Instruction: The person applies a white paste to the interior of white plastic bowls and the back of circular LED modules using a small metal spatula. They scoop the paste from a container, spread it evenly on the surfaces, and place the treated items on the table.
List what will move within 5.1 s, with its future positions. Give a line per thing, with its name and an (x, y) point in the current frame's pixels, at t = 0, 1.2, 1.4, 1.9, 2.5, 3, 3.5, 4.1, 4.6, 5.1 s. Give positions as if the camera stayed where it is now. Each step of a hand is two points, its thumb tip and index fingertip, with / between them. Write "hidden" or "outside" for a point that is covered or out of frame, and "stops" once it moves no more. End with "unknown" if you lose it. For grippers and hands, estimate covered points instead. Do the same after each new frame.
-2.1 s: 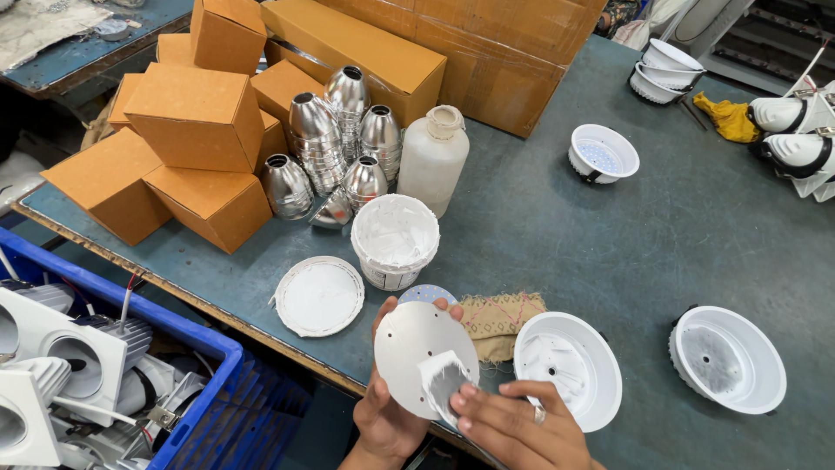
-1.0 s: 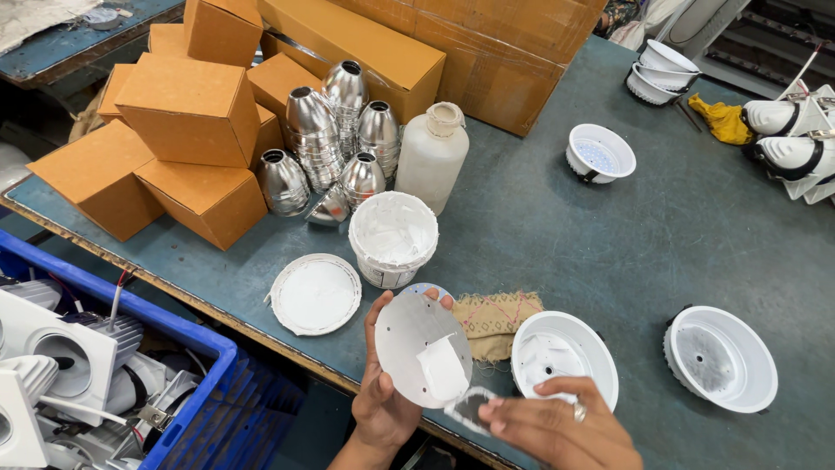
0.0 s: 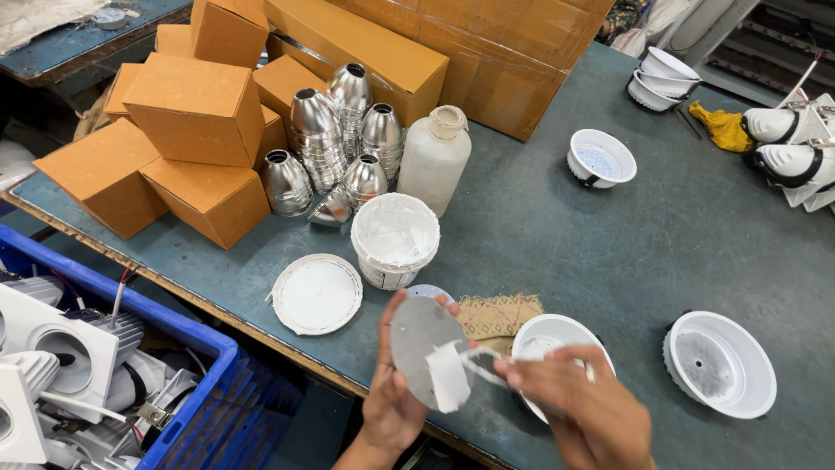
small metal spatula: (487, 366) (466, 366) (486, 357) (461, 364) (485, 389) (459, 401) (463, 406) (474, 360) (478, 370) (506, 381)
circular LED module with metal back: (429, 354) (454, 377) (451, 378) (451, 378) (424, 368) (432, 384) (416, 368) (426, 366) (435, 360) (458, 343)
left hand: (399, 378)/(405, 289) (425, 410)/(435, 304) (402, 394)/(439, 302) (418, 408)/(431, 304) (365, 332)/(443, 300) (382, 333)/(465, 324) (367, 323)/(446, 313) (379, 356)/(432, 296) (390, 345)/(439, 292) (423, 326)/(458, 282)
right hand: (527, 393)/(516, 376) (511, 397)/(503, 380) (526, 387)/(521, 370) (493, 401)/(481, 382) (534, 427)/(517, 414) (478, 436)/(477, 433) (486, 440)/(481, 436) (521, 387)/(502, 372) (518, 395)/(500, 384) (542, 408)/(529, 394)

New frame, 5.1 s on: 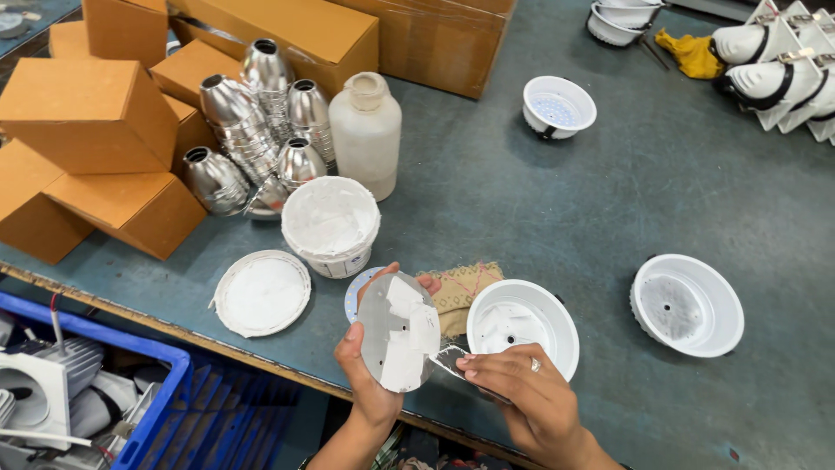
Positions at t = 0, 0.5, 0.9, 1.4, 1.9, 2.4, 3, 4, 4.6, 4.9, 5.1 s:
small metal spatula: (454, 363) (449, 373) (468, 342) (443, 373) (451, 329) (437, 332) (439, 337) (466, 329) (407, 350) (406, 371) (422, 416)
circular LED module with metal back: (398, 332) (397, 325) (404, 341) (408, 350) (421, 372) (420, 376) (417, 370) (407, 346) (419, 353) (419, 349) (409, 345)
left hand: (353, 322)/(397, 267) (360, 320)/(382, 263) (365, 349)/(387, 272) (375, 373)/(389, 281) (388, 417)/(411, 291) (405, 426)/(411, 296) (379, 398)/(398, 287) (352, 340)/(376, 279) (364, 326)/(400, 286) (364, 328)/(393, 287) (352, 322)/(381, 279)
right hand: (494, 386)/(476, 375) (482, 398)/(468, 384) (505, 366)/(493, 345) (479, 388)/(467, 374) (484, 347)/(472, 326) (463, 358)/(453, 332) (472, 361)/(461, 340) (497, 358)/(490, 344) (455, 396)/(426, 373) (438, 423)/(425, 407) (461, 432)/(447, 427)

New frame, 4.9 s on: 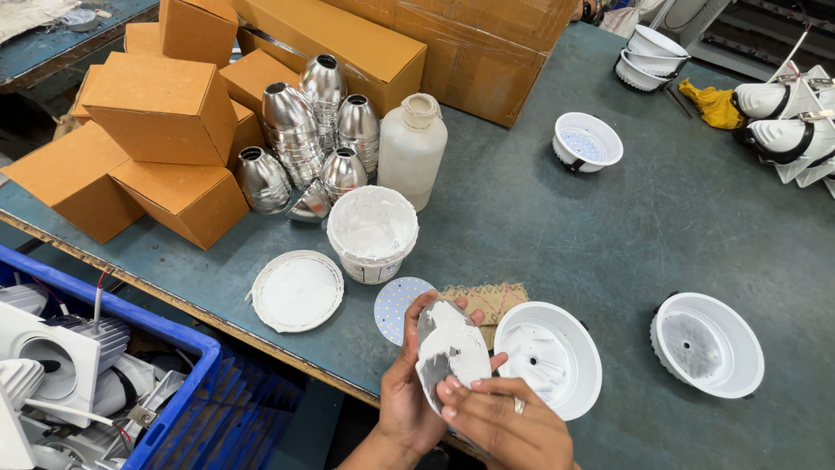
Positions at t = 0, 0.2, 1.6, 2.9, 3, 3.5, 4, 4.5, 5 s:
small metal spatula: (438, 375) (448, 422) (447, 382) (451, 365) (446, 375) (468, 381) (480, 418) (485, 435) (639, 378)
circular LED module with metal back: (453, 355) (442, 350) (449, 358) (452, 359) (451, 358) (440, 353) (439, 354) (425, 351) (490, 344)
left hand: (403, 329)/(430, 294) (393, 322)/(418, 286) (406, 349)/(434, 291) (403, 355)/(437, 293) (402, 354)/(434, 290) (394, 349)/(423, 287) (416, 378)/(403, 302) (406, 379)/(388, 306) (487, 345)/(494, 278)
right hand: (466, 429)/(456, 411) (485, 442)/(473, 434) (481, 416)/(474, 403) (494, 401)/(480, 390) (477, 414)/(470, 400) (504, 407)/(497, 396) (506, 457)/(514, 431) (513, 464)/(520, 454) (672, 415)/(674, 405)

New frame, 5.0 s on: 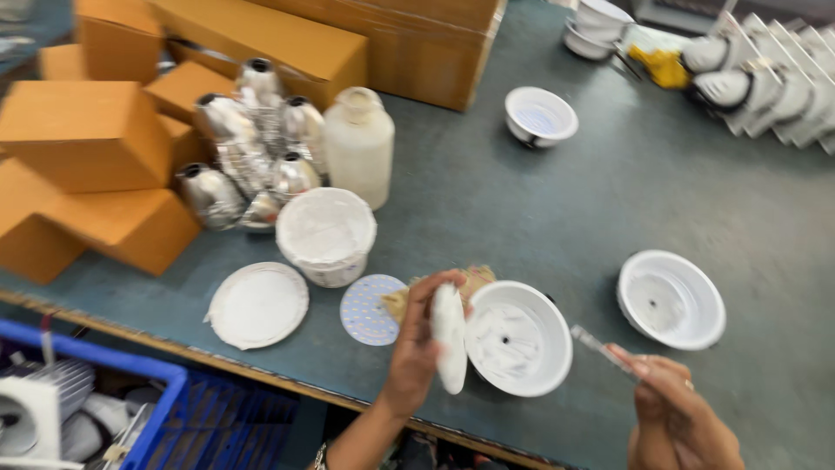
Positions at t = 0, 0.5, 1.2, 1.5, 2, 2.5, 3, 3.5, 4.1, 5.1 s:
small metal spatula: (603, 350) (692, 373) (607, 397) (603, 396) (596, 399) (597, 383) (571, 378) (497, 356) (502, 363) (319, 229)
circular LED module with metal back: (449, 338) (536, 335) (565, 200) (560, 120) hidden hidden hidden hidden hidden hidden
white plastic bowl with black clips: (517, 338) (517, 338) (551, 194) (547, 116) (549, 109) (532, 111) stops
white plastic bowl with black clips: (671, 299) (671, 299) (671, 299) (671, 299) (671, 299) (663, 299) (522, 381) (509, 377) (509, 369) (503, 377)
left hand: (443, 341)/(449, 270) (546, 363)/(550, 304) (533, 230)/(548, 226) (549, 139)/(560, 137) (587, 132)/(594, 120) (622, 270)/(620, 257) (474, 356)/(462, 346) (473, 354)/(460, 356) (474, 349)/(462, 350) (479, 365)/(475, 349)
right hand: (636, 383)/(637, 372) (722, 393)/(718, 384) (634, 402)/(625, 390) (626, 370)/(615, 359) (615, 379)/(604, 369) (626, 386)/(614, 376) (590, 379)/(578, 367) (509, 380)/(496, 357) (540, 385)/(521, 367) (307, 232)/(314, 224)

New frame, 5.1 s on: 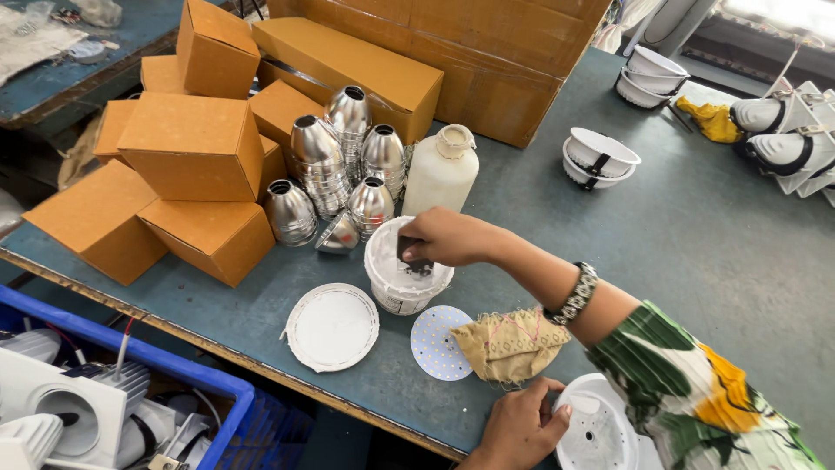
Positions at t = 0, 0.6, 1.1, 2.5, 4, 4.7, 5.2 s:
small metal spatula: (415, 255) (426, 242) (475, 256) (584, 390) (593, 386) (605, 397) (580, 393)
white plastic bowl with black clips: (603, 428) (599, 429) (609, 435) (600, 422) (602, 402) stops
left hand: (567, 411)/(557, 392) (569, 410)/(561, 393) (567, 402)/(560, 385) (562, 386)/(566, 369) (564, 391)/(551, 368) stops
right hand: (404, 257)/(408, 249) (440, 228)/(429, 228) (485, 237)/(475, 234) (607, 414)/(590, 392) (611, 413)/(602, 387) (625, 428)/(614, 401) (597, 420)/(583, 395)

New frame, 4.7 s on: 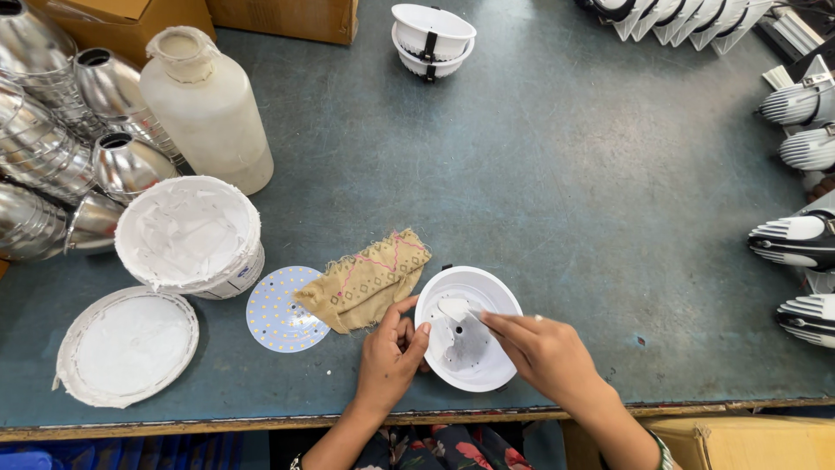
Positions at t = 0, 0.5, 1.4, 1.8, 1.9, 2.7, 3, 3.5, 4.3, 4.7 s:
small metal spatula: (475, 316) (448, 322) (471, 323) (482, 306) (469, 312) (457, 314) (455, 334) (444, 323) (471, 352) (470, 322)
white plastic bowl with black clips: (468, 328) (467, 326) (468, 328) (464, 336) (463, 336) (457, 340) (457, 340) (457, 341) (456, 341) (463, 330)
left hand: (428, 326)/(422, 299) (429, 326)/(422, 301) (426, 326)/(421, 303) (413, 349)/(395, 325) (413, 328)/(394, 299) (415, 321)/(413, 296) (414, 321)/(411, 296) (413, 321)/(409, 297) (412, 321)/(408, 298) (424, 365)/(417, 353)
right hand: (497, 339)/(483, 318) (469, 343)/(450, 324) (493, 336)/(476, 324) (506, 322)/(491, 303) (491, 326)/(478, 308) (466, 345)/(453, 320) (463, 367)/(450, 344) (460, 351)/(441, 328) (483, 380)/(468, 350) (494, 333)/(484, 313)

